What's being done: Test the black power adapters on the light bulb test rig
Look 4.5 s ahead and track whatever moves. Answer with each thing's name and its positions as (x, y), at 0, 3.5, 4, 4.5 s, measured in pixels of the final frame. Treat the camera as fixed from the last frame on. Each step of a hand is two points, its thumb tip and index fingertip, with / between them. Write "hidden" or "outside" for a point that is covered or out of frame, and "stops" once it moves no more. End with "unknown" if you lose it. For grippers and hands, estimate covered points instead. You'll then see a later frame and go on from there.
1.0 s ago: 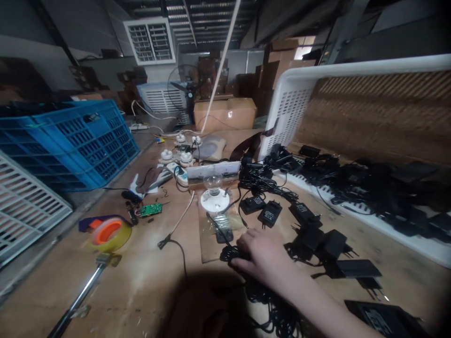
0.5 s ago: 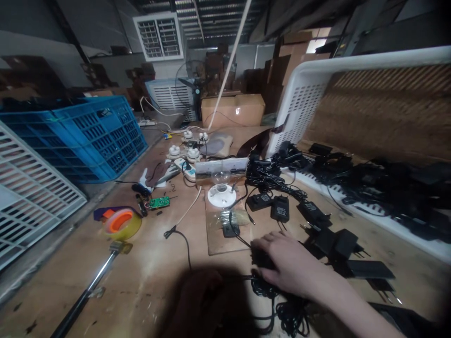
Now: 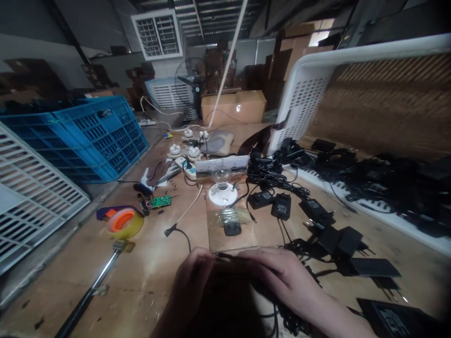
black power adapter with cable: (281, 206) (240, 231) (240, 231) (326, 213)
right hand: (253, 261)/(237, 257) (234, 239)/(240, 217) (235, 239)/(240, 217) (310, 223)/(320, 203)

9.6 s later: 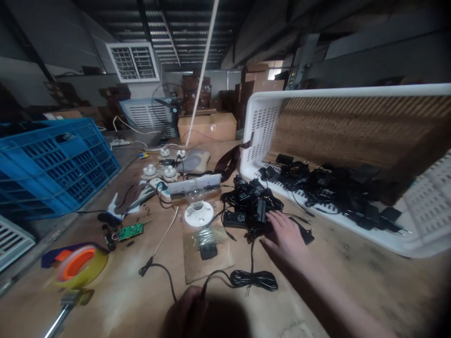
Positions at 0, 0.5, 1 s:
black power adapter with cable: (261, 211) (261, 211) (252, 244)
right hand: (265, 237)/(263, 224) (283, 202)/(289, 197) (261, 238)/(256, 231)

